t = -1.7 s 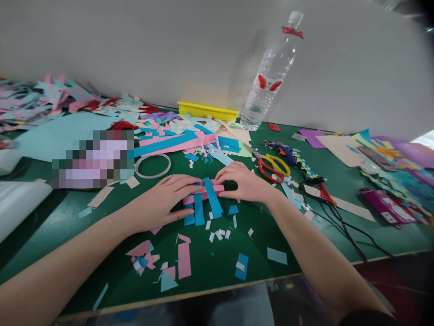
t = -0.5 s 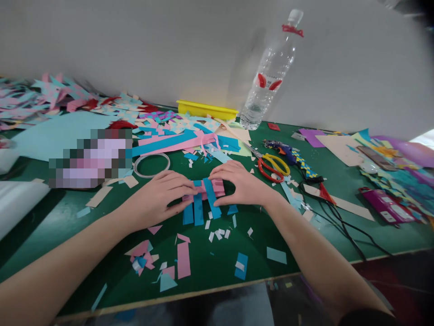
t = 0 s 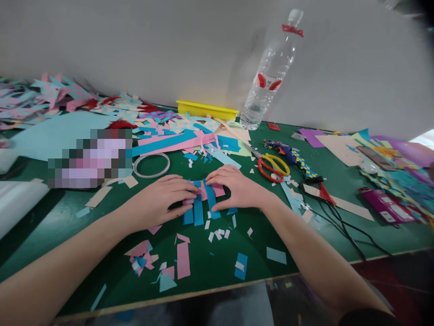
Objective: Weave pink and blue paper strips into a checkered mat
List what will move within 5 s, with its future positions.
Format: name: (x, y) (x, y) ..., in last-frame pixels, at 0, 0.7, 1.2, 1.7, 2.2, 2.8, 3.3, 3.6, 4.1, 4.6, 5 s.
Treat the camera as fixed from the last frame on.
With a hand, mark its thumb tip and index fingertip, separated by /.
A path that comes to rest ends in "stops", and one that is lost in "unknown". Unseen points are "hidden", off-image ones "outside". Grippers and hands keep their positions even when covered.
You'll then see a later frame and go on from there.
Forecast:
left hand: (191, 206)/(199, 200) (194, 206)/(199, 203) (203, 197)/(195, 200) (205, 193)/(199, 196) (204, 192)/(200, 182) stops
right hand: (212, 214)/(206, 189) (207, 192)/(207, 187) (203, 178)/(209, 182) (207, 170)/(210, 159) (206, 174)/(208, 164) (210, 171)/(206, 162) (213, 172)/(206, 166) (213, 169)/(200, 162) (210, 172)/(202, 167) (206, 176)/(205, 180) (209, 172)/(206, 174)

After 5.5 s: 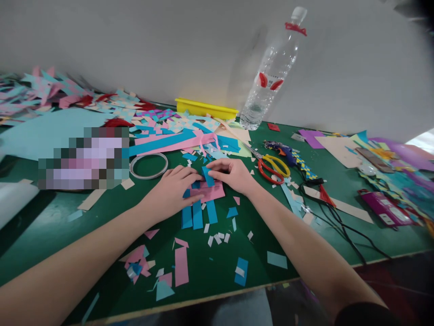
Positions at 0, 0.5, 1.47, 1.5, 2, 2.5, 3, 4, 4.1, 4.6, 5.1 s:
left hand: (202, 195)/(202, 183) (204, 200)/(205, 189) (206, 200)/(207, 199) (206, 200)/(207, 199) (205, 202)/(205, 200) (206, 200)/(206, 200) (206, 201)/(207, 200) (205, 199)/(205, 196) (206, 199)/(205, 196) (206, 190)/(202, 193) (203, 187)/(200, 192)
right hand: (208, 175)/(206, 170) (209, 171)/(213, 172) (210, 173)/(212, 172) (209, 173)/(212, 173) (209, 174)/(212, 173) (208, 180)/(209, 179) (208, 183)/(209, 177) (208, 183)/(209, 182) (208, 183)/(210, 182) (208, 182)/(210, 181) (212, 192)/(208, 172)

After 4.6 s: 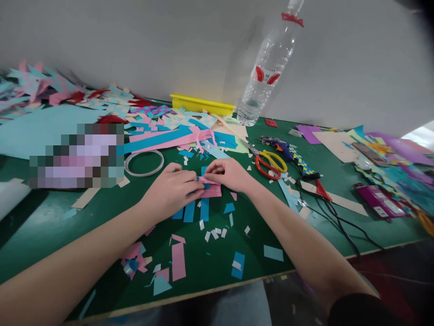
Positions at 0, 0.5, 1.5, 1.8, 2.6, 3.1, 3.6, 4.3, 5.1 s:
right hand: (204, 178)/(206, 178) (208, 189)/(204, 168) (212, 186)/(201, 172) (210, 180)/(221, 186) (207, 186)/(215, 197) (209, 185)/(218, 191) (209, 183)/(208, 187) (211, 187)/(217, 194) (208, 190)/(218, 198)

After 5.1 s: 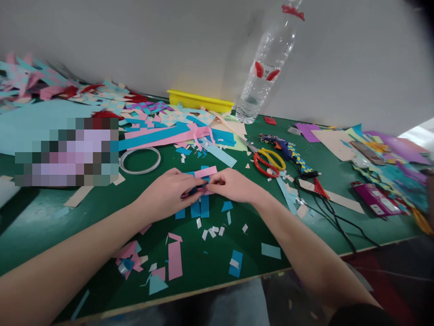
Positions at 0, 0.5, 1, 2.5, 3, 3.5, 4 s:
left hand: (203, 192)/(204, 188) (204, 196)/(204, 193) (203, 195)/(200, 197) (204, 203)/(203, 196) (205, 204)/(207, 190) (204, 204)/(207, 190) (204, 209)/(207, 189)
right hand: (205, 188)/(215, 196) (212, 178)/(219, 184) (212, 202)/(215, 203) (207, 209)/(208, 203) (209, 209)/(209, 212) (211, 220)/(206, 209) (201, 219)/(214, 207)

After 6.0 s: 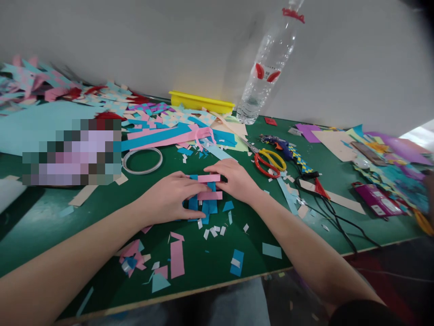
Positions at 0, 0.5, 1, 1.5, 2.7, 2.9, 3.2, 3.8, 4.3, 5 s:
left hand: (205, 214)/(208, 194) (204, 216)/(208, 194) (205, 215)/(208, 196) (204, 206)/(202, 206) (205, 212)/(211, 205) (204, 208)/(206, 205) (204, 208)/(209, 204) (201, 193)/(203, 184) (199, 194)/(202, 191) (199, 191)/(201, 178)
right hand: (216, 179)/(204, 173) (214, 180)/(204, 174) (217, 185)/(205, 174) (225, 186)/(220, 182) (220, 199)/(221, 204) (220, 195)/(225, 200) (220, 192)/(220, 195) (216, 177)/(209, 174) (218, 174)/(212, 175) (211, 182)/(218, 186)

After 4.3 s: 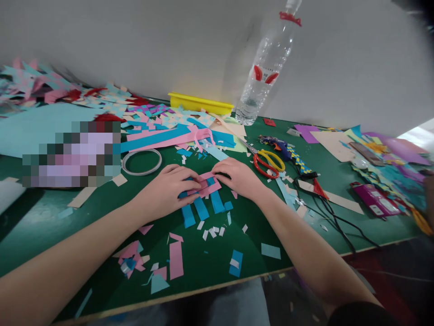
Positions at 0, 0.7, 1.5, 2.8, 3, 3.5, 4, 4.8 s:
pink and blue woven paper mat: (201, 194) (200, 194) (199, 194) (196, 184) (199, 178) (200, 178) (201, 177) (201, 180)
left hand: (198, 195)/(201, 192) (198, 192)/(200, 179) (199, 193)/(202, 179) (198, 178)/(192, 180) (200, 180)/(197, 174) (192, 173)/(192, 173) (193, 176)/(191, 176) (198, 183)/(194, 181)
right hand: (217, 175)/(211, 176) (210, 183)/(216, 187) (216, 171)/(216, 171) (203, 180)/(204, 179) (208, 177)/(204, 176) (207, 178)/(207, 176) (214, 175)/(211, 176) (213, 180)/(207, 172)

